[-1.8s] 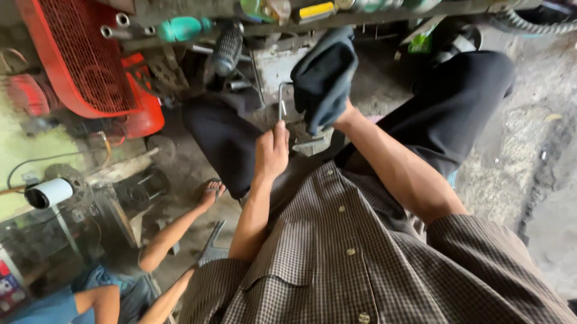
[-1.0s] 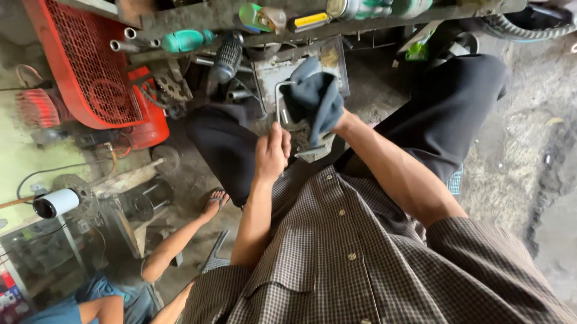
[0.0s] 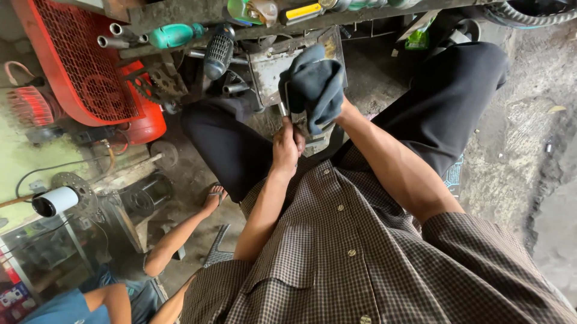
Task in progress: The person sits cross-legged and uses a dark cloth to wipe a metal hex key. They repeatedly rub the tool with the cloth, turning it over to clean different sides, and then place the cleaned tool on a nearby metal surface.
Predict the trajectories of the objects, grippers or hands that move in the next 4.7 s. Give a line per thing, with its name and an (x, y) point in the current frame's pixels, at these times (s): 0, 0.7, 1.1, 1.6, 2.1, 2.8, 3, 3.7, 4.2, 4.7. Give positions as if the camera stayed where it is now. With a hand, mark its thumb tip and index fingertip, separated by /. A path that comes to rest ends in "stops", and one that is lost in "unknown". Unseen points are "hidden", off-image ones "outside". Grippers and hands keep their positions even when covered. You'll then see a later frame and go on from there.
metal hex key: (290, 117) (304, 130) (276, 111) (260, 113) (281, 109) (281, 104) (286, 93) (305, 102) (293, 104) (281, 104)
dark blue-grey cloth: (315, 87) (310, 96) (304, 102) (302, 116) (314, 110) (311, 107) (315, 95) (336, 101) (335, 105) (322, 126)
left hand: (283, 119)/(294, 144) (293, 120)/(307, 133) (274, 111)/(284, 122) (219, 118)/(233, 131) (280, 116)/(285, 129) (273, 102)/(280, 116) (274, 98)/(282, 115) (299, 105)/(308, 118) (262, 106)/(272, 118) (288, 109)/(299, 105)
right hand: (307, 113)/(299, 82) (301, 113)/(294, 94) (303, 125)/(288, 104) (302, 131)/(286, 113) (301, 115)/(291, 117) (295, 116)/(286, 108) (300, 121)/(292, 109) (313, 107)/(312, 100) (313, 100)/(323, 91) (309, 133)/(298, 114)

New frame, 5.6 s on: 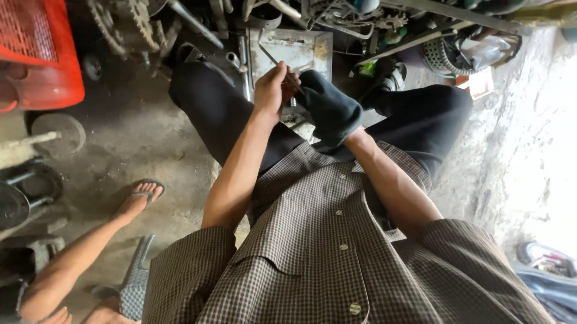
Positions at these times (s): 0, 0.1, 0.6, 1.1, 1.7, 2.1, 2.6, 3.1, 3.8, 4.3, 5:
metal hex key: (279, 66) (282, 71) (291, 77) (297, 96) (299, 93) (286, 84) (292, 83) (309, 89) (324, 67) (338, 80) (350, 61)
dark blue-grey cloth: (329, 107) (331, 112) (325, 129) (317, 130) (321, 123) (321, 129) (326, 136) (330, 126) (353, 46) (372, 64) (341, 98)
left hand: (284, 64)/(292, 72) (286, 68)/(293, 76) (294, 75)/(298, 68) (296, 76)/(297, 77) (281, 65)/(282, 60) (266, 53)/(266, 49) (265, 53)/(267, 47) (296, 65)/(298, 61) (321, 84)/(317, 77) (313, 100)/(309, 104) (320, 106)/(313, 107)
right hand: (308, 108)/(309, 94) (310, 110)/(313, 98) (321, 126)/(313, 118) (313, 127)/(311, 125) (320, 121)/(311, 114) (319, 134)/(312, 127) (318, 135)/(315, 137) (324, 129)/(316, 124) (337, 48)/(333, 40) (356, 47)/(353, 33) (324, 99)/(328, 84)

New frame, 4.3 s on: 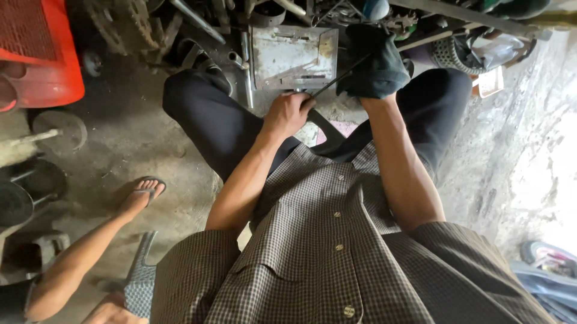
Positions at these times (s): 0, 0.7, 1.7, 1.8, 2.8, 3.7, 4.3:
metal hex key: (338, 78) (350, 59) (290, 84) (291, 84) (285, 98) (287, 111) (309, 103)
dark blue-grey cloth: (373, 63) (341, 98) (343, 113) (343, 113) (318, 138) (303, 121) (310, 107)
left hand: (312, 99)/(308, 103) (320, 106)/(313, 107) (257, 65)/(260, 55) (254, 64)/(259, 52) (275, 66)/(286, 55) (278, 112)/(276, 115) (250, 90)/(248, 101)
right hand: (356, 46)/(354, 31) (323, 98)/(328, 83) (326, 98)/(320, 103) (325, 101)/(319, 103) (313, 140)/(305, 137) (294, 123)/(290, 119) (291, 120)/(283, 106)

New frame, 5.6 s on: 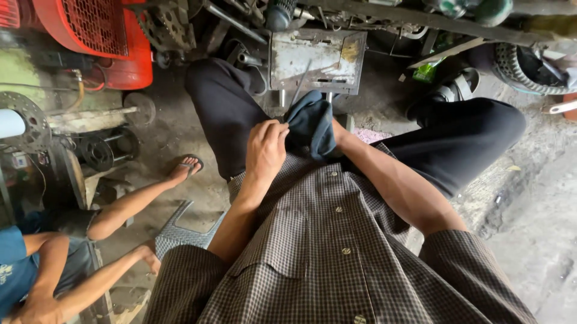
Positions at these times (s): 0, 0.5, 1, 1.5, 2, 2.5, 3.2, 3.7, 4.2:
metal hex key: (297, 94) (297, 74) (300, 73) (282, 76) (288, 101) (257, 94) (259, 93) (260, 90) (274, 92)
dark blue-grey cloth: (310, 124) (310, 119) (319, 119) (313, 120) (345, 84) (326, 99) (318, 112) (319, 112) (322, 128)
left hand: (286, 130)/(284, 127) (298, 129)/(294, 126) (299, 123)/(293, 119) (285, 122)/(280, 120) (252, 124)/(255, 125) (216, 104)/(236, 89) (250, 88)/(252, 82) (255, 88)/(255, 81) (267, 89)/(269, 80)
right hand: (300, 133)/(292, 122) (303, 126)/(293, 116) (307, 137)/(304, 124) (293, 113)/(297, 99) (315, 73)/(325, 71) (306, 90)/(313, 94) (308, 105)/(302, 94) (312, 109)/(302, 97) (304, 118)/(290, 104)

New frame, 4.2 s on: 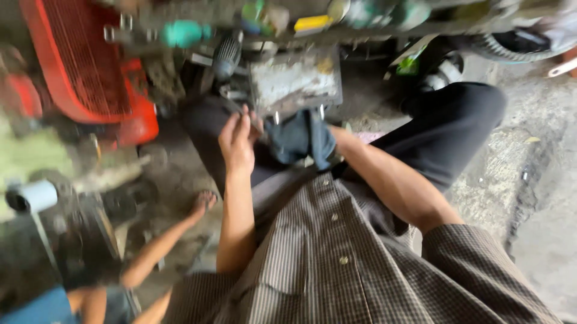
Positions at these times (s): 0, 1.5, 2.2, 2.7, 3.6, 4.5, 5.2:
metal hex key: (250, 118) (244, 120) (276, 89) (293, 91) (321, 94) (315, 130) (277, 121)
dark blue-grey cloth: (302, 140) (289, 135) (311, 105) (329, 106) (331, 125) (346, 107) (335, 111)
left hand: (243, 117)/(244, 108) (242, 118)/(242, 111) (322, 166)/(325, 162) (327, 179)/(333, 173) (312, 141)/(313, 140) (305, 153)/(308, 157) (264, 124)/(270, 129)
right hand: (283, 135)/(267, 125) (282, 147)/(275, 142) (296, 113)/(297, 111) (318, 107)/(312, 104) (321, 135)/(309, 114) (330, 91)/(331, 82) (326, 103)/(321, 98)

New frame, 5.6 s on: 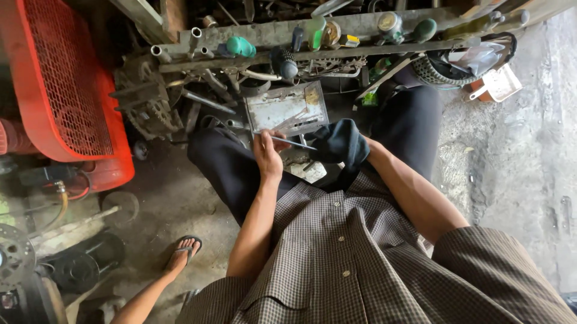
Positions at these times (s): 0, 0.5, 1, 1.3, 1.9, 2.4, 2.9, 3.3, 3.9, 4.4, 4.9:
metal hex key: (293, 143) (287, 140) (305, 137) (319, 126) (315, 123) (316, 134) (321, 125) (320, 118) (319, 121) (320, 123) (311, 118)
dark blue-grey cloth: (341, 144) (339, 132) (342, 144) (354, 133) (355, 120) (339, 128) (350, 120) (355, 120) (348, 122) (353, 130) (356, 119)
left hand: (264, 132)/(273, 132) (256, 128)/(264, 130) (283, 126)/(266, 126) (308, 138)/(307, 142) (306, 138)/(303, 146) (311, 139)/(316, 150) (312, 140)/(311, 150) (309, 134)/(306, 144) (306, 136)/(302, 145) (309, 136)/(310, 137) (299, 130)/(303, 135)
right hand: (319, 150)/(313, 147) (327, 138)/(323, 138) (322, 142)/(318, 129) (339, 126)/(336, 119) (342, 110)/(340, 107) (332, 116)/(331, 121) (337, 107)/(332, 98) (335, 109)/(335, 86) (344, 114)/(335, 111) (341, 119)/(338, 113) (339, 109)/(338, 108)

